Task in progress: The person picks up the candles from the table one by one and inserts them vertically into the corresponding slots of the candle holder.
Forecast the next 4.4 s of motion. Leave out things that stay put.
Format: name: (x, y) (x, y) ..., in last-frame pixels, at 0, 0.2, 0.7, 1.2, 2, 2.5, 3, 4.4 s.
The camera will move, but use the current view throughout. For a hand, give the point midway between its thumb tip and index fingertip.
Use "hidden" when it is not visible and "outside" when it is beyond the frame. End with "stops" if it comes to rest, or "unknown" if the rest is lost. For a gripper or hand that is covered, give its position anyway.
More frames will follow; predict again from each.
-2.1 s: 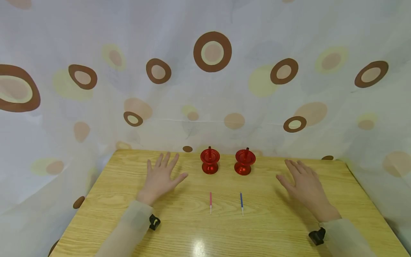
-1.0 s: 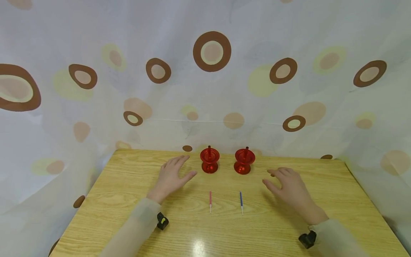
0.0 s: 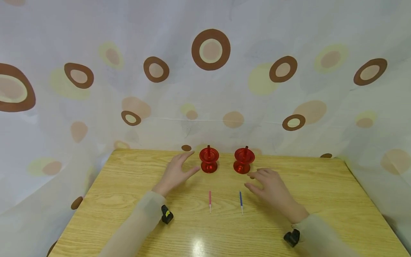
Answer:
left hand: (202, 158) (203, 157) (208, 155) (211, 154) stops
right hand: (249, 179) (245, 179) (235, 182) (228, 185) (219, 192) (217, 197) (215, 199) (216, 201)

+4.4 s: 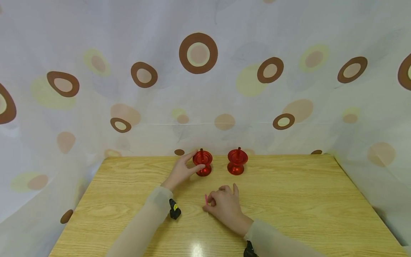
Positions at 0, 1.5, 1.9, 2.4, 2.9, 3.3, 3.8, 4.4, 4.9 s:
pink birthday candle: (207, 201) (209, 185) (209, 173) (208, 163) (204, 154) (202, 145) (202, 141) stops
right hand: (211, 204) (216, 187) (215, 177) (212, 165) (208, 154) (206, 146) stops

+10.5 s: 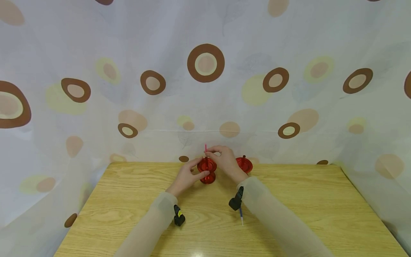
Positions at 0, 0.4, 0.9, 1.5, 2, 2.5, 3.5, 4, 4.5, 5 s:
left hand: (211, 163) (211, 163) (211, 162) (211, 162) (211, 162) (211, 163) (211, 162) (209, 162) (202, 164) (202, 171)
right hand: (209, 152) (210, 152) (210, 153) (210, 154) (210, 154) (210, 155) (210, 152) (215, 152) (225, 159) (233, 167)

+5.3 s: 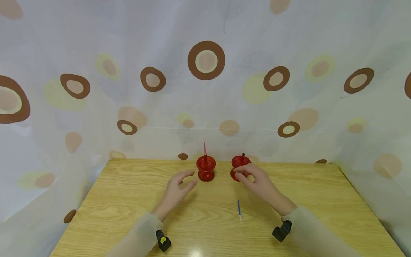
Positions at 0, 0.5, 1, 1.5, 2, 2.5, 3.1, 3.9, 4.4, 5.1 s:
left hand: (201, 174) (204, 181) (205, 187) (210, 190) (225, 197) (232, 200) (238, 202) (241, 205) (243, 206) (240, 207)
right hand: (238, 172) (247, 176) (256, 180) (261, 181) (261, 172) (257, 166) (255, 162) stops

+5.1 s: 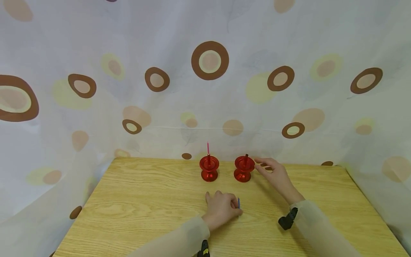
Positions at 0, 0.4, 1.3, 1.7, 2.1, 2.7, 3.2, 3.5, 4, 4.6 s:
blue birthday candle: (239, 205) (240, 205) (233, 195) (235, 191) (240, 186) (244, 160) (244, 150) (246, 146) stops
left hand: (242, 207) (240, 207) (230, 195) (234, 189) (240, 185) (248, 162) (249, 151) (250, 148) stops
right hand: (258, 161) (259, 161) (259, 160) (260, 160) (261, 160) (253, 160) stops

